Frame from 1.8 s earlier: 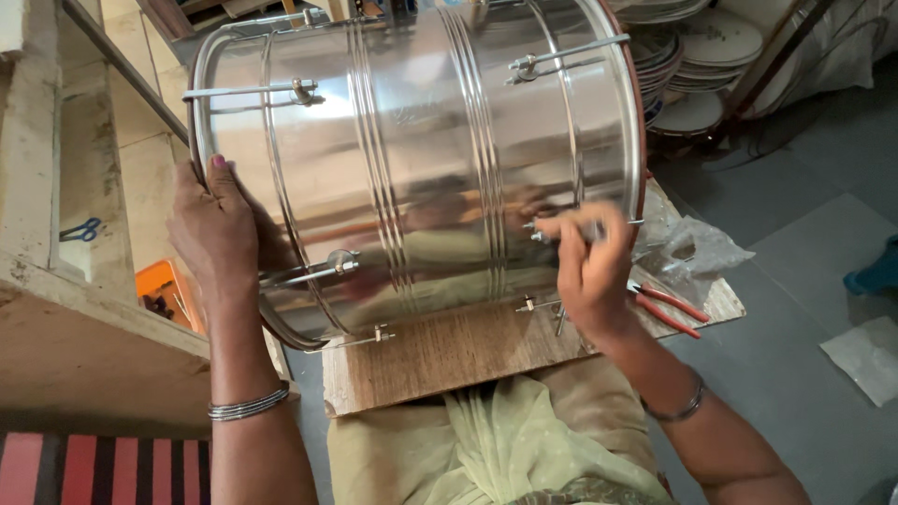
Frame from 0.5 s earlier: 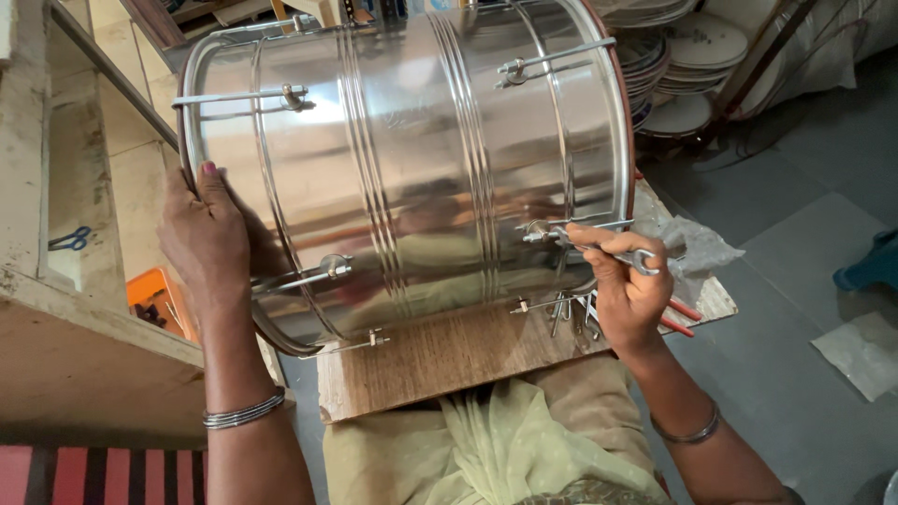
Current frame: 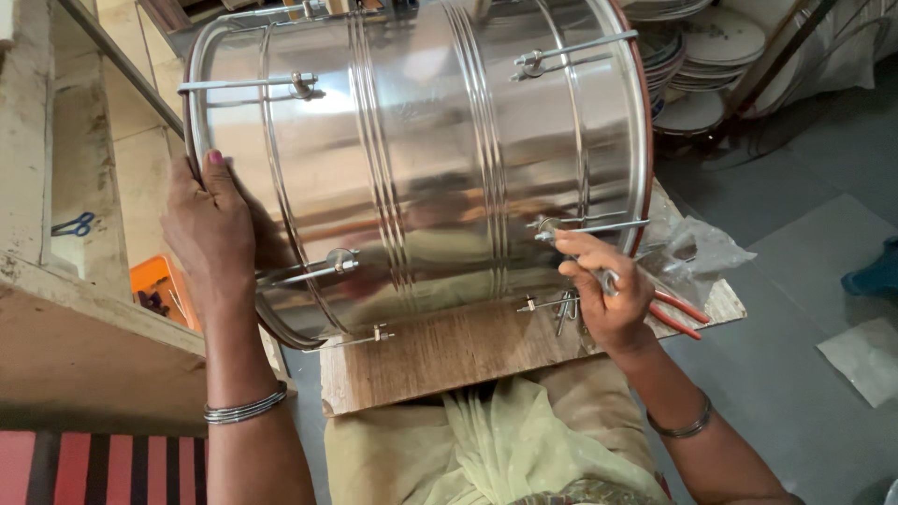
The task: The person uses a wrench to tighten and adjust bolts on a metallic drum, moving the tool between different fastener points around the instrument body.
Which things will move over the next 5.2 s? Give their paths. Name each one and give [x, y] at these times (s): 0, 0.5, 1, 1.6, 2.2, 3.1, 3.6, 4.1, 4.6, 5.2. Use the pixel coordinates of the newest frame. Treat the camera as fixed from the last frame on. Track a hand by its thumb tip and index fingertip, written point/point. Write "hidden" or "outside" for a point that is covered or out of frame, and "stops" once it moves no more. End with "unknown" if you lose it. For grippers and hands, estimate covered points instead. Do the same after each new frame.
shiny steel drum: [418, 157] [414, 159] [417, 159] [415, 162] [413, 161] [413, 162] [415, 161] [432, 158] [442, 155] [448, 156]
silver open-ended wrench: [586, 262] [590, 191] [585, 248] [592, 258] [598, 209] [595, 261] [559, 258] [449, 261] [414, 317] [397, 259]
right hand: [562, 260]/[588, 252] [583, 188]/[592, 181] [561, 246]/[583, 240] [571, 252]/[595, 244] [589, 206]/[598, 201] [574, 255]/[595, 244] [536, 270]/[538, 261] [455, 280]/[439, 253] [408, 340]/[388, 325] [408, 252]/[408, 237]

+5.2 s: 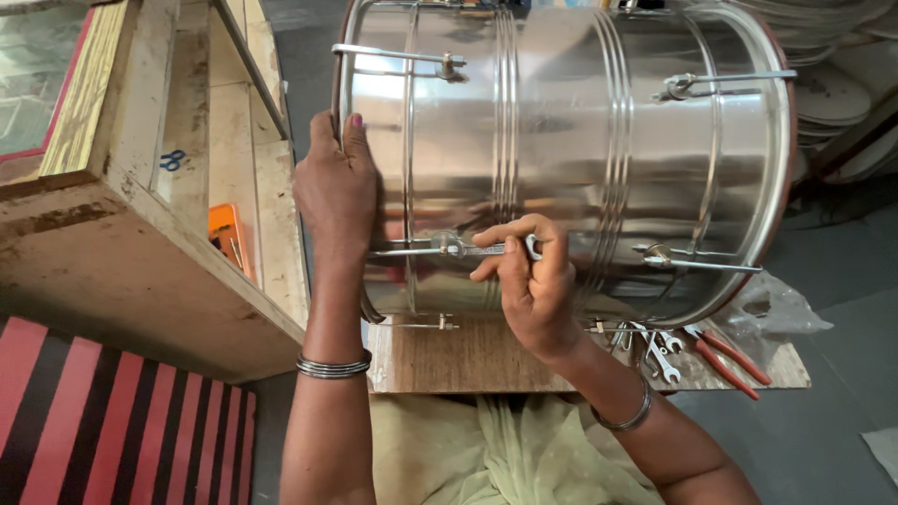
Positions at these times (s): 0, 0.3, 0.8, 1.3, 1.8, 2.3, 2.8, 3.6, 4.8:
shiny steel drum: [561, 160] [567, 158] [562, 164] [566, 161] [566, 158] [565, 161] [566, 162] [566, 161] [540, 194]
silver open-ended wrench: [500, 248] [475, 268] [500, 213] [479, 218] [472, 264] [500, 223] [478, 208] [483, 212] [779, 167]
left hand: [354, 117]/[338, 121] [356, 118]/[341, 122] [355, 117]/[341, 122] [358, 119]/[342, 122] [354, 119]/[339, 121] [356, 117]/[340, 119] [356, 118]/[341, 120] [355, 119]/[339, 120] [324, 206]/[315, 199]
right hand: [512, 243]/[515, 229] [485, 275]/[487, 265] [507, 196]/[507, 185] [476, 203]/[476, 195] [467, 275]/[466, 270] [503, 198]/[502, 190] [480, 185]/[479, 178] [489, 191]/[487, 185] [850, 136]/[841, 141]

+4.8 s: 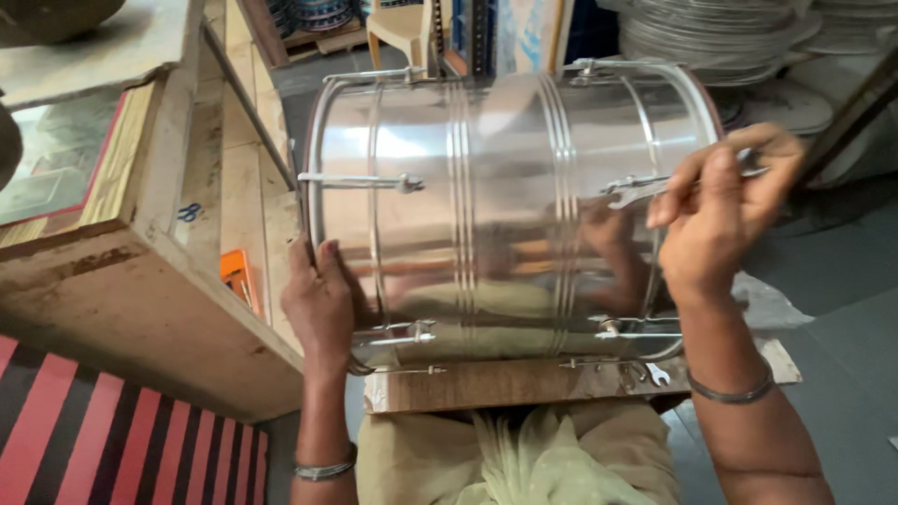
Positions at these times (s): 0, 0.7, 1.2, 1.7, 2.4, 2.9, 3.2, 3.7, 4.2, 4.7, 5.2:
shiny steel drum: [508, 219] [503, 220] [498, 221] stops
silver open-ended wrench: [681, 180] [668, 193] [704, 137] [644, 140] [640, 136] [653, 168] [676, 115] [653, 134] [759, 144] [777, 147] [690, 165]
left hand: [327, 243]/[319, 238] [317, 250]/[312, 253] stops
right hand: [725, 152]/[722, 155] [670, 188]/[683, 176] [724, 112]/[731, 91] [662, 99]/[663, 78] [650, 88]/[654, 60] [616, 170]/[646, 142] [689, 87]/[690, 63] [673, 92]/[683, 57] [772, 130]/[765, 129] [777, 138]/[778, 135] [723, 146]/[725, 130]

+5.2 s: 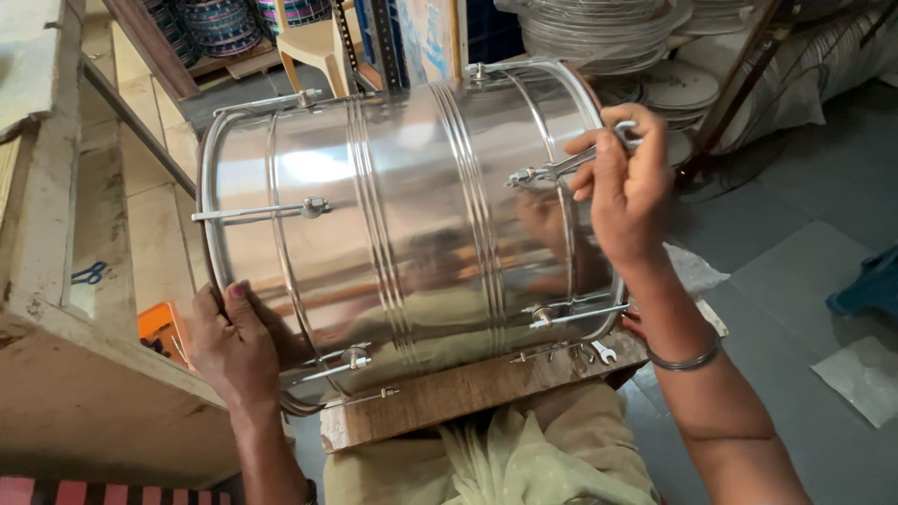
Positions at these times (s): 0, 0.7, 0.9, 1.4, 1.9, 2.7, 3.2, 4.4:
silver open-ended wrench: [584, 154] [550, 134] [553, 120] [559, 167] [554, 184] [562, 168] [543, 119] [550, 156]
right hand: [608, 134]/[608, 119] [558, 99]/[556, 77] [562, 90]/[560, 70] [569, 152]/[573, 129] [537, 182]/[545, 170] [562, 151]/[567, 130] [547, 82]/[545, 68] [551, 135]/[556, 104]

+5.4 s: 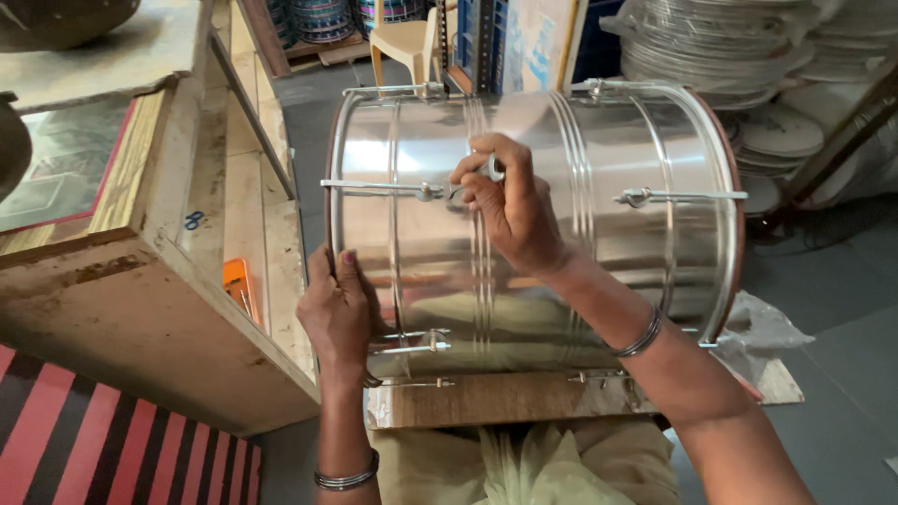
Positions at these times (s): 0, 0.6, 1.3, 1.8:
silver open-ended wrench: [474, 178] [456, 150] [465, 141] [452, 144]
right hand: [470, 175]/[476, 142] [462, 119]/[464, 92] [470, 115]/[472, 81] [448, 106]/[449, 83]

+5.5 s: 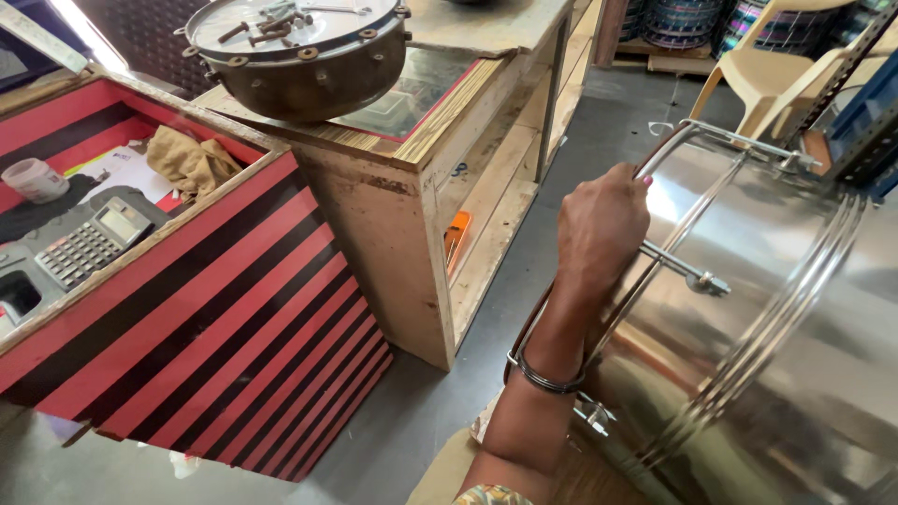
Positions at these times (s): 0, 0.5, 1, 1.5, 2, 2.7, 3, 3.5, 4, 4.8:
shiny steel drum: [758, 337] [765, 342] [788, 387] [820, 404] [799, 402] [782, 381] [792, 384] [783, 386] [779, 397] [794, 411]
silver open-ended wrench: hidden hidden hidden hidden outside outside outside outside outside [815, 383]
left hand: [643, 175]/[631, 189] [556, 269]/[550, 244] [519, 304]/[519, 285] [552, 288]/[547, 266] [552, 289]/[553, 268] [596, 364]/[589, 350] [597, 395]/[601, 376] [607, 401]/[612, 384] [658, 211]/[654, 167] [621, 257]/[586, 233]

